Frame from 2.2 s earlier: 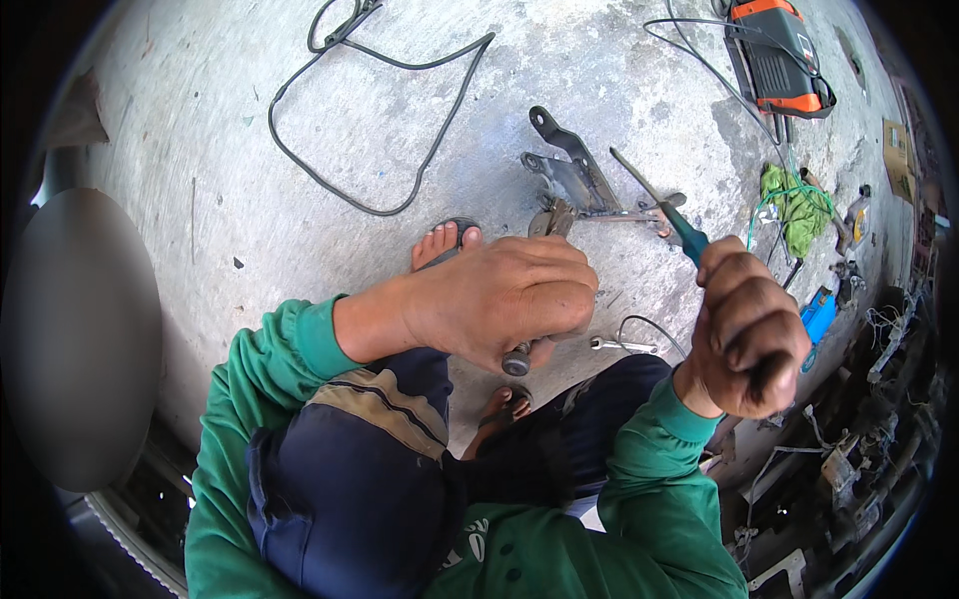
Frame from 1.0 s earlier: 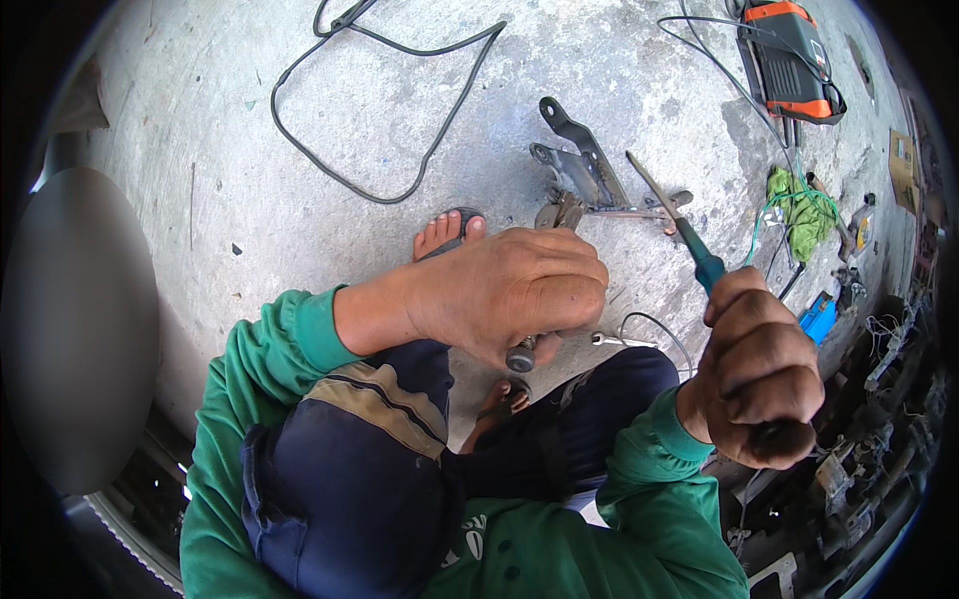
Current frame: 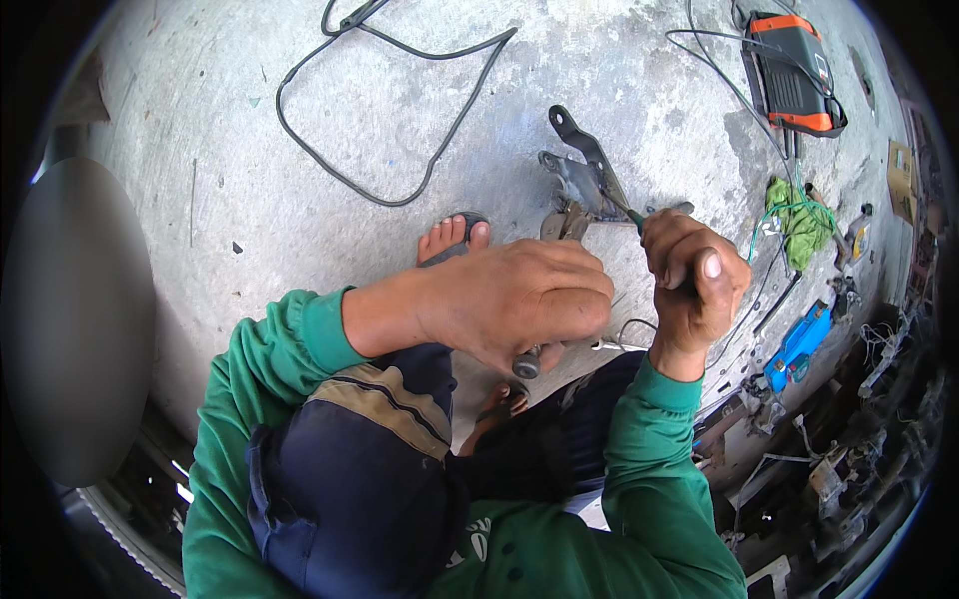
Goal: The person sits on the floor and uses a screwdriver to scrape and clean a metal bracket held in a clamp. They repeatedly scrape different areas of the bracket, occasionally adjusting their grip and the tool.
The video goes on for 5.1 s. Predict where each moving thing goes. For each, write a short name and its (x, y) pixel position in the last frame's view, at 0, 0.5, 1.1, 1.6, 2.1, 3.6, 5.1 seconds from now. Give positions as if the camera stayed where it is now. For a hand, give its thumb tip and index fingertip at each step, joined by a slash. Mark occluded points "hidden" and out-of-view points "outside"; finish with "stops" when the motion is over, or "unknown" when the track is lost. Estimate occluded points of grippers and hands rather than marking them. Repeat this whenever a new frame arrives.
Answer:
teal-handled screwdriver: (638, 222) (653, 249) (626, 213) (669, 212) (664, 219) (682, 69) outside
locking pliers: (557, 240) (556, 241) (560, 239) (562, 236) (565, 236) (576, 269) (582, 273)
metal bracket: (590, 180) (588, 179) (586, 176) (593, 176) (592, 178) (644, 208) (638, 256)
left hand: (559, 354)/(562, 336) (562, 361)/(572, 332) (559, 354)/(584, 327) (561, 341)/(576, 330) (563, 334)/(575, 330) (576, 334)/(591, 317) (826, 202)/(818, 127)
right hand: (734, 301)/(689, 302) (717, 331)/(681, 326) (699, 265)/(662, 275) (797, 246)/(715, 242) (741, 245)/(691, 267) (702, 171)/(703, 164) (727, 251)/(735, 221)

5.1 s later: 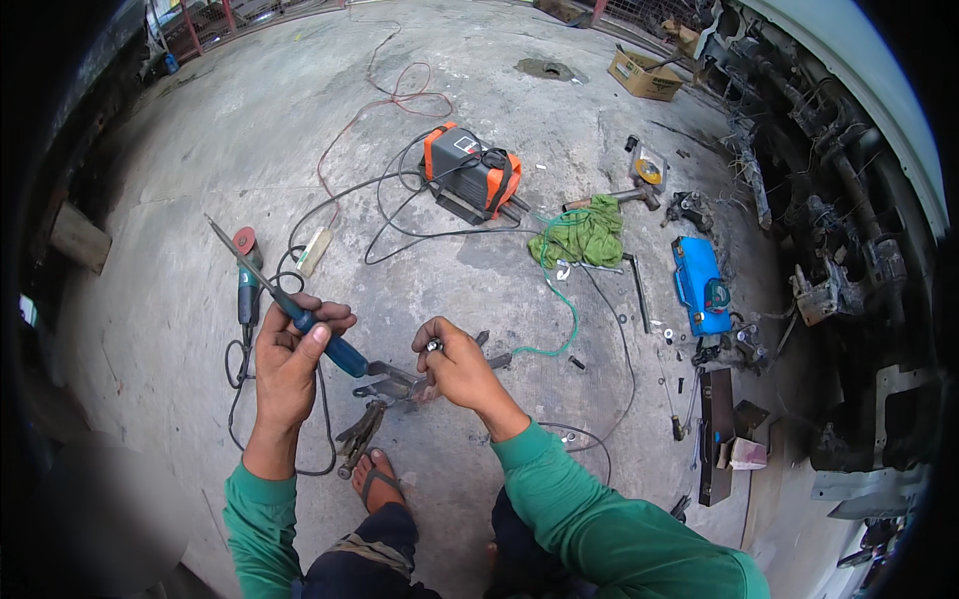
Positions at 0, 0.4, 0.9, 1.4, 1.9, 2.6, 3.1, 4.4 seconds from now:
teal-handled screwdriver: (297, 311) (274, 269) (433, 199) (532, 196) (499, 191) (503, 193) (506, 194) (735, 445)
small metal end cap: (433, 346) (380, 353) (515, 329) hidden hidden hidden hidden hidden
left hand: (326, 329)/(320, 301) (293, 286)/(294, 266) (465, 244)/(454, 222) (451, 322)/(465, 285) (343, 283)/(363, 271) (252, 211)/(262, 239) (436, 375)/(475, 324) (210, 404)/(203, 379)
right hand: (429, 357)/(416, 341) (379, 367)/(373, 347) (509, 340)/(513, 306) (530, 441)/(529, 385) (504, 394)/(427, 339) (179, 304)/(232, 311) (397, 399)/(400, 354) (725, 428)/(708, 440)

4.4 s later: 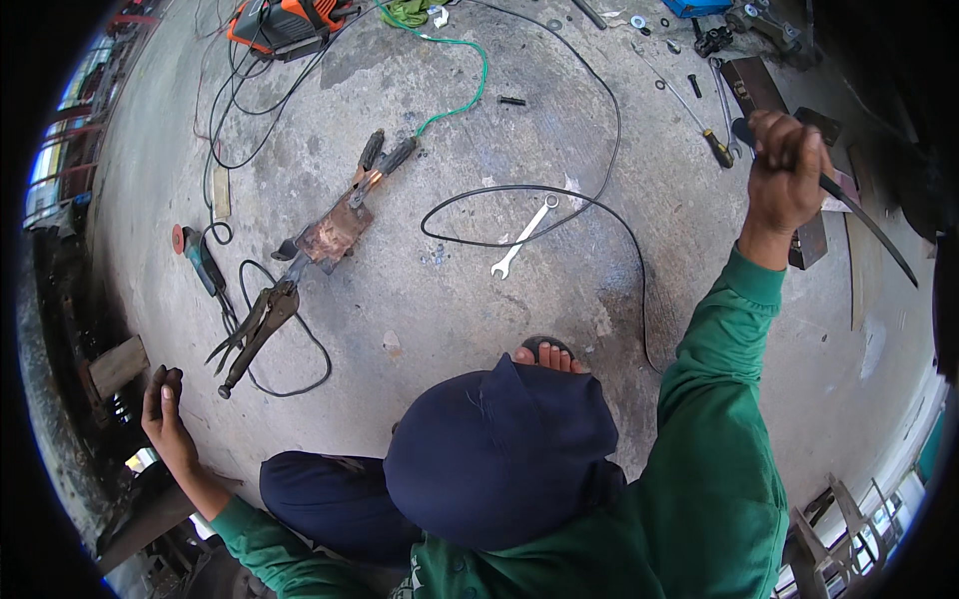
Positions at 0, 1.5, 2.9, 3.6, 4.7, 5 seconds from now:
teal-handled screwdriver: (821, 180) (328, 199) (222, 265) (192, 274) (207, 270) (205, 270)
locking pliers: (258, 326) (258, 326) (251, 321) (252, 318) (237, 307) (236, 308)
metal bracket: (327, 237) (327, 237) (296, 254) (299, 252) (292, 247) (290, 249)
left hand: (162, 388)/(161, 371) (269, 364)/(242, 314) (270, 397)/(245, 368) (269, 371)/(247, 365) (249, 353)/(230, 355) (248, 349)/(228, 352)
right hand: (795, 131)/(774, 160) (339, 194)/(344, 162) (193, 241)/(224, 243) (146, 286)/(185, 285) (183, 281)/(215, 270) (178, 278)/(212, 261)

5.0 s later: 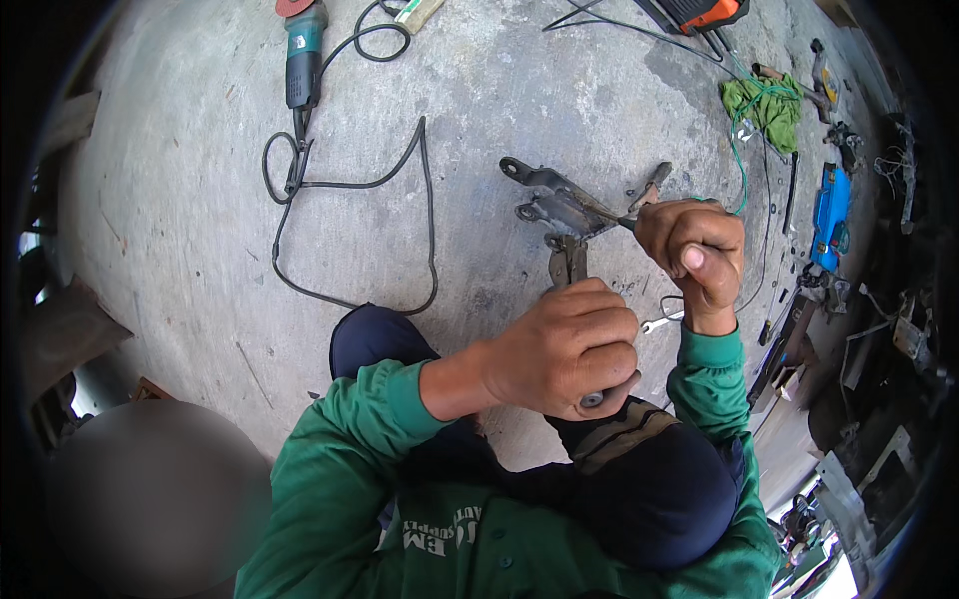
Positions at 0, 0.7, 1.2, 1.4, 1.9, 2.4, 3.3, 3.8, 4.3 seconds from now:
teal-handled screwdriver: (629, 223) (629, 212) (631, 222) (656, 213) (617, 218) (653, 227) (639, 217) (618, 218) (634, 216)
left hand: (628, 368)/(609, 364) (626, 362)/(598, 361) (629, 366)/(601, 362) (631, 365)/(608, 358) (627, 369)/(608, 360) (625, 367)/(610, 359) (615, 374)/(599, 367) (612, 377)/(590, 370) (613, 376)/(592, 371)
right hand: (714, 280)/(704, 273) (714, 269)/(699, 269) (698, 279)/(690, 271) (747, 300)/(725, 289) (672, 280)/(677, 277) (702, 298)/(696, 287) (758, 294)/(726, 286) (702, 239)/(687, 255) (742, 253)/(708, 263)

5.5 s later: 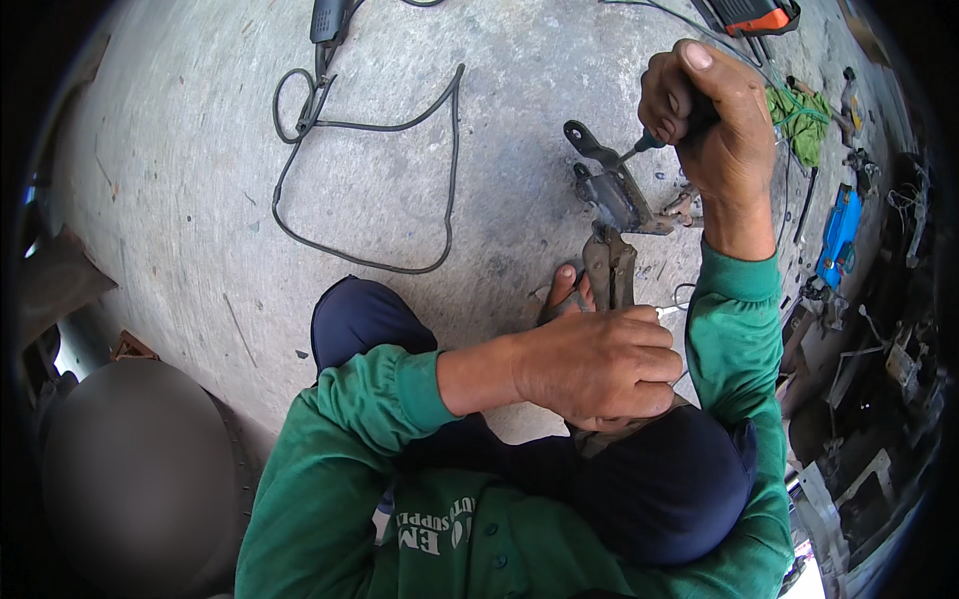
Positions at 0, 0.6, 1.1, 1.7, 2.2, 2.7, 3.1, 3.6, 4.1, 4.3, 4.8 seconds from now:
teal-handled screwdriver: (653, 138) (663, 163) (629, 139) (688, 229) (676, 197) (642, 163) (653, 181) (651, 149) (653, 173) (770, 161) (792, 285)
locking pliers: (610, 285) (615, 287) (609, 288) (612, 286) (611, 281) (611, 286) (608, 295) (607, 296) (610, 286) (589, 285) (591, 234)
left hand: (629, 414)/(638, 396) (629, 417)/(642, 401) (628, 419)/(633, 402) (634, 414)/(638, 397) (631, 408)/(632, 394) (629, 412)/(625, 401) (624, 419)/(619, 407) (622, 420)/(620, 407) (623, 404)/(640, 398) (628, 350)/(659, 335) (677, 306)/(664, 258)
right hand: (681, 53)/(675, 116) (646, 69)/(654, 129) (651, 58)/(655, 116) (752, 214)/(730, 242) (716, 128)/(698, 170) (679, 94)/(671, 120) (678, 112)/(672, 158) (724, 99)/(696, 138) (702, 102)/(678, 141) (880, 197)/(851, 190) (749, 293)/(746, 302)

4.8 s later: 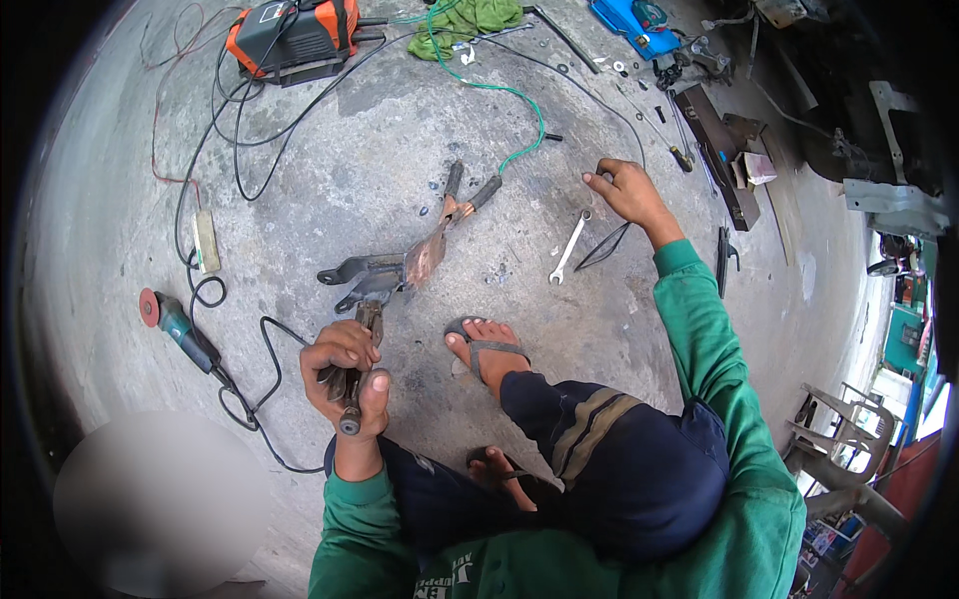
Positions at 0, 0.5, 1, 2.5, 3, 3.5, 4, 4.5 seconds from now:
teal-handled screwdriver: (594, 122) (697, 139) (659, 120) stops
locking pliers: (360, 356) (357, 354) (360, 362) (362, 359) (362, 359) (362, 359) (309, 344) (256, 311)
metal bracket: (387, 276) (384, 275) (381, 275) hidden (378, 277) (378, 277) (373, 274) (334, 268)
ground clamp with green wire: (463, 199) (463, 199) (463, 199) (463, 199) (463, 199) (463, 199) (470, 212) (525, 160)
left hand: (383, 371)/(346, 359) (381, 367)/(344, 355) (387, 376)/(348, 362) (334, 312)/(312, 246) unknown
right hand: (586, 174)/(602, 176) (736, 90)/(724, 107) (732, 119)/(733, 114) (479, 155)/(477, 149) unknown

